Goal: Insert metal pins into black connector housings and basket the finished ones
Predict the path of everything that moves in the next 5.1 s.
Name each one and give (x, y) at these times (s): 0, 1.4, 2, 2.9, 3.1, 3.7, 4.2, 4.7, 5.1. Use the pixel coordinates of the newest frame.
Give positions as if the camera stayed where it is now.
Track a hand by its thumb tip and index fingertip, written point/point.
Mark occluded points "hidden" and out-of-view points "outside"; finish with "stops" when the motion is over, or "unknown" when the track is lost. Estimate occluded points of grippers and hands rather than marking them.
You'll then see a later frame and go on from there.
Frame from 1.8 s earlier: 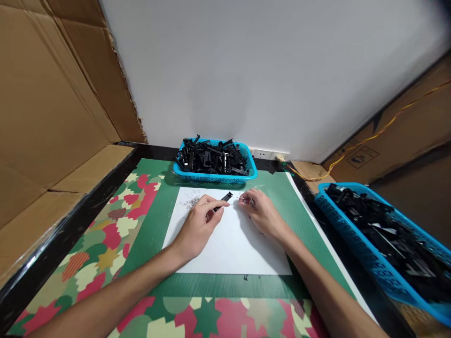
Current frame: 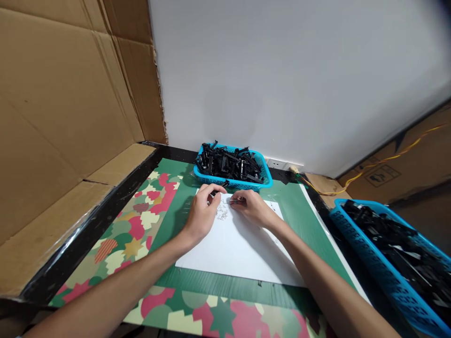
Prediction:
black connector housing: (219, 190) (220, 200) (232, 201) (237, 205) (237, 203) (237, 208) (249, 217) stops
thin metal insertion tool: (235, 201) hidden hidden hidden hidden hidden hidden (256, 216) (255, 217)
left hand: (219, 194)/(226, 195) (227, 202)/(233, 200) (230, 206)/(240, 203) (242, 211)/(245, 211) (240, 208)/(242, 213) (244, 213)/(248, 214) (245, 222)/(252, 224) (245, 222)/(252, 226) (243, 222)/(250, 229)
right hand: (234, 204)/(230, 204) (253, 205)/(248, 207) (247, 211)/(242, 213) (246, 204)/(246, 210) (246, 204)/(244, 207) (253, 211)/(253, 216) (256, 215)/(254, 219) (255, 217)/(253, 221) (253, 218)/(254, 225)

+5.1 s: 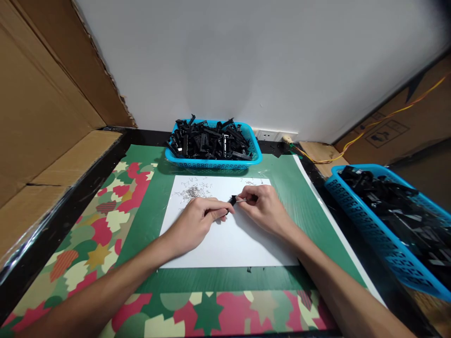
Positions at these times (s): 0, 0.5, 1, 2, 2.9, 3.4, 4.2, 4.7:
black connector housing: (230, 204) (230, 203) (232, 202) (228, 195) (420, 169) hidden hidden hidden
black connector housing: hidden hidden hidden hidden hidden hidden (235, 173) (223, 188)
thin metal insertion tool: (242, 199) (244, 192) (247, 184) hidden hidden hidden hidden hidden
left hand: (226, 208)/(235, 215) (227, 207)/(234, 214) (226, 208)/(233, 213) (218, 193)/(222, 195) (191, 171)/(194, 168) (210, 196)/(211, 197) (219, 192)/(221, 175) (223, 195)/(218, 194)
right hand: (240, 201)/(242, 208) (251, 188)/(240, 190) (243, 180)/(242, 187) (242, 193)/(235, 190) (414, 166)/(400, 165) (262, 165)/(257, 165) (233, 174)/(236, 172) (252, 202)/(251, 203)

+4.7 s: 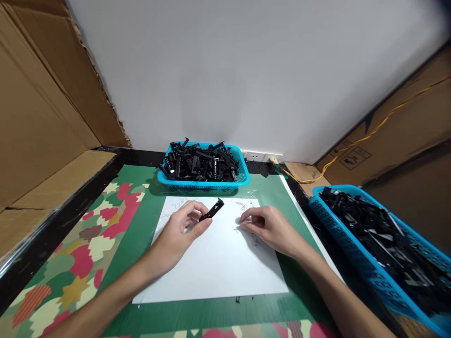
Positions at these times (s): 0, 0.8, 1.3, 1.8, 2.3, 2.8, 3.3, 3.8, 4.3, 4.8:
black connector housing: (212, 210) (213, 215) (210, 234) (216, 223) (215, 221) (218, 219) (222, 225) stops
thin metal insertion tool: hidden (236, 232) (230, 233) (230, 234) (229, 232) (236, 242) (231, 264) (230, 268) stops
left hand: (211, 219)/(207, 217) (215, 223)/(218, 217) (223, 233)/(220, 246) (219, 231)/(221, 242) (217, 230)/(219, 239) (214, 234)/(219, 217) (213, 240)/(219, 216) (214, 241)/(222, 218) (214, 241)/(218, 225) (210, 240)/(215, 228)
right hand: (240, 224)/(240, 225) (231, 232)/(232, 233) (228, 234)/(223, 233) (225, 235)/(223, 239) (223, 233)/(221, 238) (233, 235)/(226, 237) (232, 242)/(223, 248) (232, 244)/(223, 247) (232, 244)/(223, 247) (230, 243)/(219, 239)

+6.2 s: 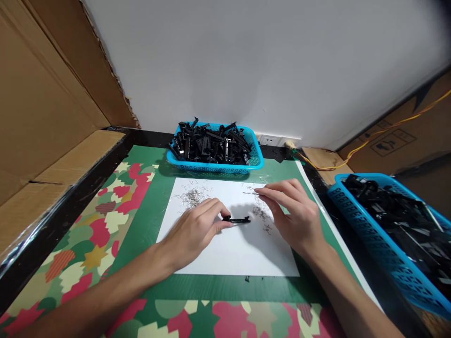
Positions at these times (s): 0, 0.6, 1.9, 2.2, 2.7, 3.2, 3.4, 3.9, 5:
black connector housing: (236, 220) (236, 221) (234, 223) (216, 192) (203, 180) (218, 192) (228, 201) (227, 201) (216, 190)
thin metal insertion tool: (252, 193) hidden hidden hidden hidden hidden hidden (240, 214) (236, 213)
left hand: (228, 220)/(227, 220) (230, 228)/(232, 224) (229, 228)/(232, 228) (218, 201)/(214, 198) (207, 190)/(199, 186) (220, 201)/(227, 203) (229, 208)/(235, 219) (233, 211)/(231, 223) (225, 204)/(224, 215)
right hand: (267, 195)/(254, 193) (241, 207)/(245, 208) (241, 214)/(242, 217) (275, 182)/(269, 180) (246, 183)/(245, 183) (242, 196)/(243, 196) (244, 211)/(242, 210) (236, 214)/(234, 213) (233, 213)/(230, 215)

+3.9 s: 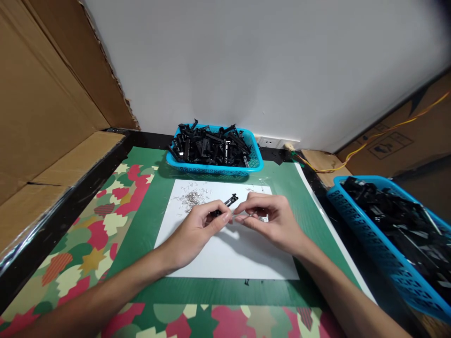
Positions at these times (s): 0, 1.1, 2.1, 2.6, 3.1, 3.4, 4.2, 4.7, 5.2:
black connector housing: (227, 204) (216, 193) (218, 196) (182, 175) (186, 175) (192, 178) (233, 207) (233, 220) (232, 220)
thin metal insertion tool: (240, 217) (236, 215) (248, 223) (259, 200) (219, 186) (218, 189) (233, 202) (244, 210) (244, 210)
left hand: (232, 213)/(231, 226) (225, 207)/(223, 218) (227, 210)/(226, 218) (190, 178)/(195, 182) (194, 184)/(201, 189) (197, 188)/(205, 193) (230, 216)/(239, 225) (236, 233)/(241, 225) (238, 233)/(244, 236)
right hand: (236, 217)/(233, 215) (233, 216)/(229, 218) (235, 215)/(230, 216) (256, 200)/(250, 204) (211, 189)/(212, 189) (211, 192)/(214, 194) (243, 198)/(243, 201) (242, 213)/(240, 215) (239, 213)/(239, 216)

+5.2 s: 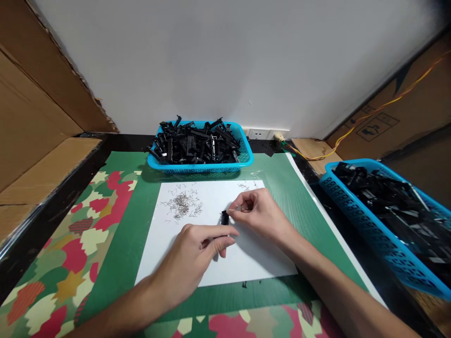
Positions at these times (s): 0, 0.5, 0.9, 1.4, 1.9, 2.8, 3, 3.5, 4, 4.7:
black connector housing: (224, 222) (224, 221) (224, 220) (224, 220) (224, 219) (226, 212) (231, 220) (401, 162) hidden hidden
thin metal insertion tool: (236, 208) (234, 211) (236, 207) (242, 187) (234, 192) hidden hidden hidden hidden (224, 141)
left hand: (231, 235)/(238, 236) (231, 235)/(237, 240) (231, 236)/(236, 244) (229, 234)/(235, 241) (229, 235)/(235, 243) (224, 225)/(229, 239) (221, 229)/(219, 247) (190, 189)/(196, 187) (178, 186)/(181, 183) (182, 189)/(187, 188)
right hand: (232, 212)/(231, 216) (227, 213)/(232, 220) (232, 207)/(232, 214) (233, 186)/(230, 194) (225, 193)/(223, 203) (244, 191)/(231, 191) (237, 216)/(230, 212) (391, 165)/(392, 167) unknown

